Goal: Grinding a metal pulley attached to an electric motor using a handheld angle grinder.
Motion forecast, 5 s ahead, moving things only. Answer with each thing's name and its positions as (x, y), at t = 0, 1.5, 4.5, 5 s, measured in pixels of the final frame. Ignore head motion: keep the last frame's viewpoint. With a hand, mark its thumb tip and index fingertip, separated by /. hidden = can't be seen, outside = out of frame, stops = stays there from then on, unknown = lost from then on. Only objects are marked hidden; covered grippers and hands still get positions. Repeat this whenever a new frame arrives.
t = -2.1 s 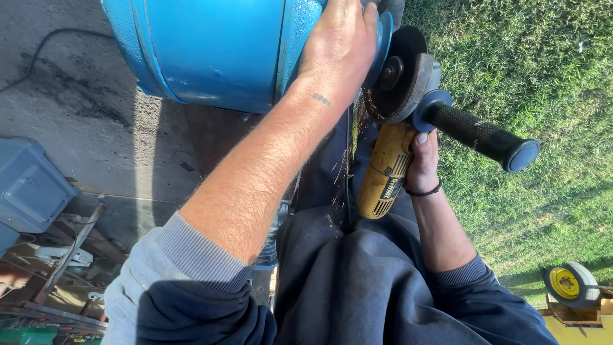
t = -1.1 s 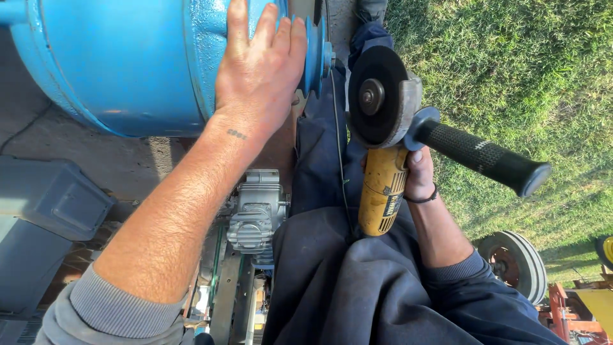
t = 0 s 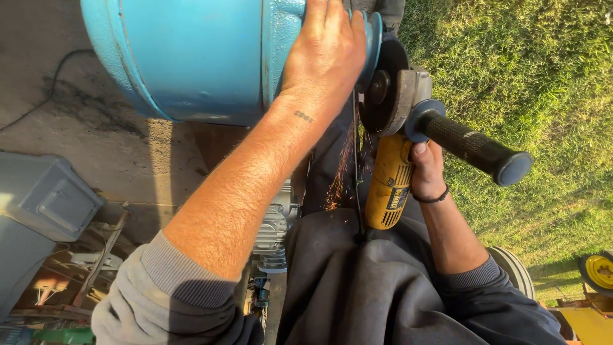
yellow angle grinder: (396, 142) (393, 134) (504, 120) (502, 114)
left hand: (344, 42)/(346, 8) (339, 44)/(342, 21) unknown
right hand: (421, 147)/(400, 118) (420, 139)/(397, 109) (553, 129)/(487, 109) (552, 118)/(484, 103)

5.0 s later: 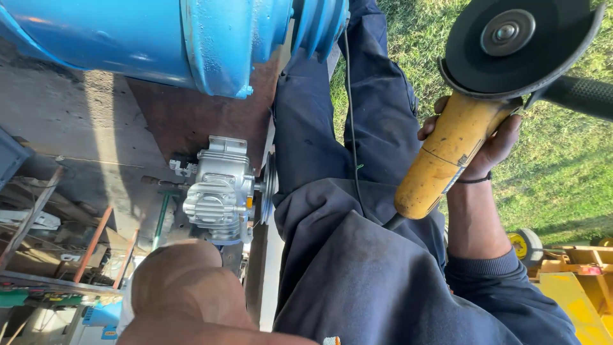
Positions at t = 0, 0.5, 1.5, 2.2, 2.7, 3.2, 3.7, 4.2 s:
yellow angle grinder: (476, 112) (473, 109) (467, 103) (460, 108) (454, 104) (439, 142) (476, 140) (499, 148)
clear safety glasses: hidden hidden hidden hidden hidden hidden (526, 319) (524, 246)
left hand: (316, 316)/(304, 307) (299, 301)/(292, 291) (232, 183)/(232, 177) (206, 202)/(209, 198) unknown
right hand: (525, 121)/(460, 97) (522, 120)/(453, 98) (517, 115)/(451, 94) (511, 118)/(445, 97) (501, 113)/(438, 92) (478, 153)/(427, 124) (500, 146)/(463, 129) (497, 149)/(476, 138)

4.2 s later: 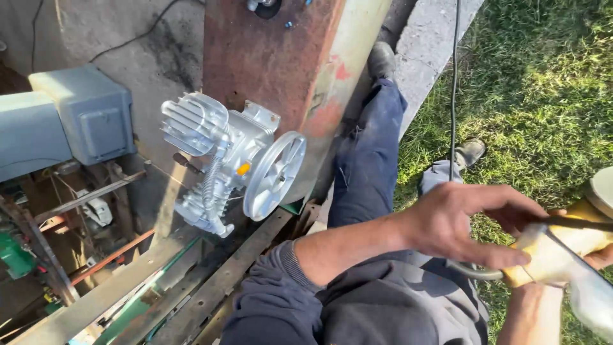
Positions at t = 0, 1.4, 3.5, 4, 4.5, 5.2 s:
yellow angle grinder: (579, 230) (432, 106) (459, 71) (462, 61) (441, 69) outside
clear safety glasses: (579, 273) (381, 154) hidden hidden hidden outside
left hand: (511, 258)/(523, 216) (366, 171)/(357, 161) unknown
right hand: (578, 235)/(535, 208) (440, 87)/(420, 100) (463, 53)/(444, 69) (463, 52)/(476, 64) (446, 64)/(456, 59) outside

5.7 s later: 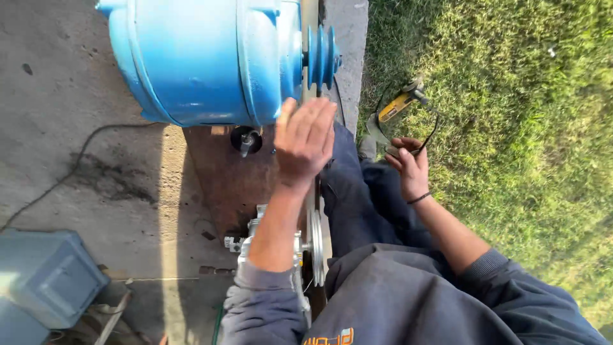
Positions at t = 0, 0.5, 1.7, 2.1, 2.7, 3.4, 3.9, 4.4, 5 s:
clear safety glasses: (383, 139) (372, 130) (358, 162) (359, 164) stops
blue grooved metal pulley: (322, 58) (322, 58) hidden (336, 58) (336, 48) (340, 55) (343, 59) (352, 46) (354, 44)
left hand: (331, 116)/(334, 97) (300, 97)/(311, 31) unknown
right hand: (404, 149)/(406, 138) (384, 144)/(387, 135) (372, 167)/(371, 152) (376, 169)/(374, 154) stops

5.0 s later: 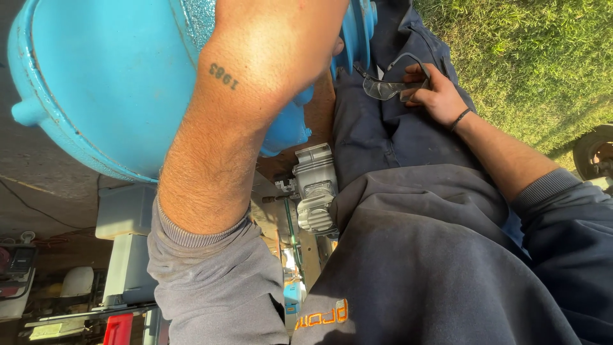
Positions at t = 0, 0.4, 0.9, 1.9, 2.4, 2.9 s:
clear safety glasses: (391, 90) (392, 89) (392, 90) (391, 92) (393, 113) (303, 137)
blue grooved metal pulley: (355, 31) (357, 25) (358, 26) (340, 29) (329, 31) (321, 30)
left hand: (313, 19)/(319, 10) (315, 32)/(323, 9) (316, 29)/(324, 6) unknown
right hand: (415, 90)/(409, 70) (416, 89)/(410, 70) (416, 90)/(411, 71) (414, 91)/(410, 72) (416, 116)/(406, 81) (312, 150)/(297, 124)

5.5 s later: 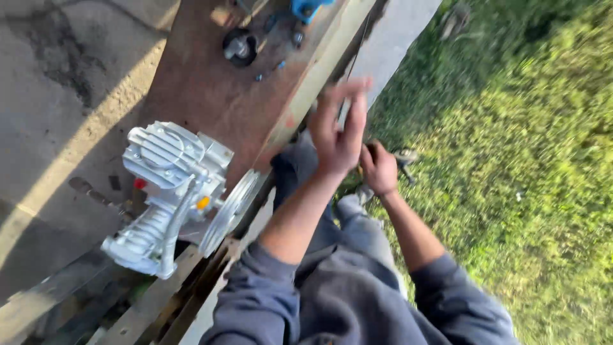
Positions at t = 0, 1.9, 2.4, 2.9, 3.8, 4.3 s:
yellow angle grinder: (388, 161) (388, 161) (394, 185) (415, 178) (445, 100) (428, 95)
left hand: (353, 92)/(352, 83) (417, 328)/(440, 308) (335, 261)/(326, 241) (355, 235)/(347, 220) (447, 140)/(416, 99) (435, 104)/(421, 32)
right hand: (361, 145)/(364, 143) (598, 242)/(583, 245) (407, 194)/(422, 190) (430, 193)/(438, 190) (569, 152)/(504, 126) (451, 122)/(436, 106)

